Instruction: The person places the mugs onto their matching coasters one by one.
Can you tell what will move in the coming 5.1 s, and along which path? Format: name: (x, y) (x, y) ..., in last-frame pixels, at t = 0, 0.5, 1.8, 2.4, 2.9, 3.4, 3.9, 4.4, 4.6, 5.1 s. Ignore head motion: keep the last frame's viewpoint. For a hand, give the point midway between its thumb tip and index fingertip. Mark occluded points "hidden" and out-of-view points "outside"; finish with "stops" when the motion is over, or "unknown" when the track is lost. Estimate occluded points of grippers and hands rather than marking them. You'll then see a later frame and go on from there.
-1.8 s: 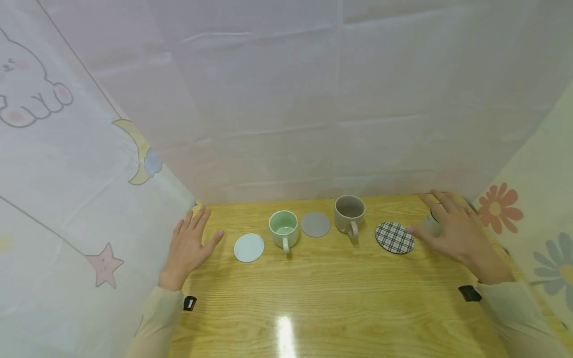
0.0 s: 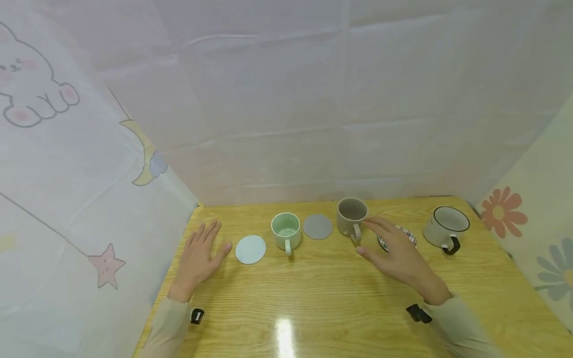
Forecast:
left hand: (230, 235) (234, 238) (242, 244) (246, 248) (246, 250) stops
right hand: (366, 237) (360, 239) (343, 245) (335, 248) (330, 249) (322, 250) (320, 249) (318, 249) (314, 250) (308, 252)

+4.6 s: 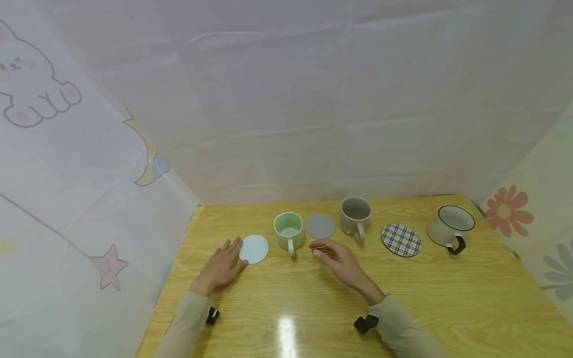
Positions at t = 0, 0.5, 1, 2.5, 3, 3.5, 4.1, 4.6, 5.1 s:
right hand: (318, 250) (312, 253) (308, 254) (295, 254) (292, 253) (292, 255) (289, 254) (285, 256) (280, 258)

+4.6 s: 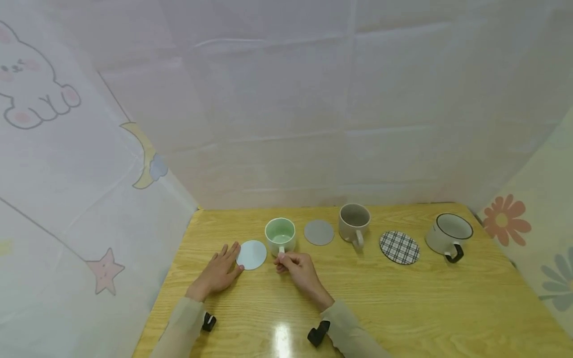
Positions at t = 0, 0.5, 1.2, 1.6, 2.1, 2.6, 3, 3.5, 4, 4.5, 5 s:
light green mug: (281, 236) (277, 237) (272, 237) (269, 237) (263, 237) (260, 238) (257, 239) (254, 239) (251, 241) stops
right hand: (283, 261) (278, 263) (272, 264) (268, 264) (261, 265) (259, 265) (255, 267) (252, 267) (249, 267) stops

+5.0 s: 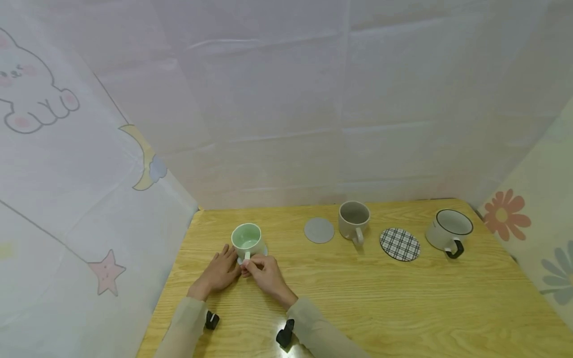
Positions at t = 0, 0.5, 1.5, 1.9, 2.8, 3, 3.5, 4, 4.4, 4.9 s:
left hand: (246, 257) (246, 257) (246, 256) (246, 257) (239, 255) (234, 253) (231, 244) (237, 240) (242, 239) (253, 238)
right hand: (247, 267) (247, 267) (247, 270) (247, 270) (254, 270) (258, 268) (267, 263) (276, 259) (287, 254) (301, 251)

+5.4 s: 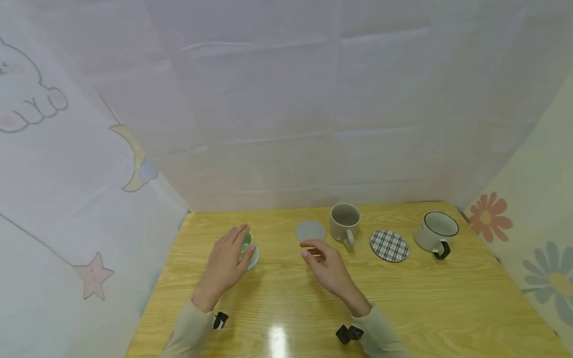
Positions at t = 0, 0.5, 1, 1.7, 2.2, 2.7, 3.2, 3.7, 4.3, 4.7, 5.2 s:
left hand: (258, 239) (266, 237) (274, 236) (282, 233) (289, 232) (293, 232) (295, 233) (298, 232) (302, 231) (305, 230) (308, 232)
right hand: (307, 250) (320, 249) (334, 247) (346, 244) (354, 243) (358, 242) (359, 242) (360, 240) (357, 241) stops

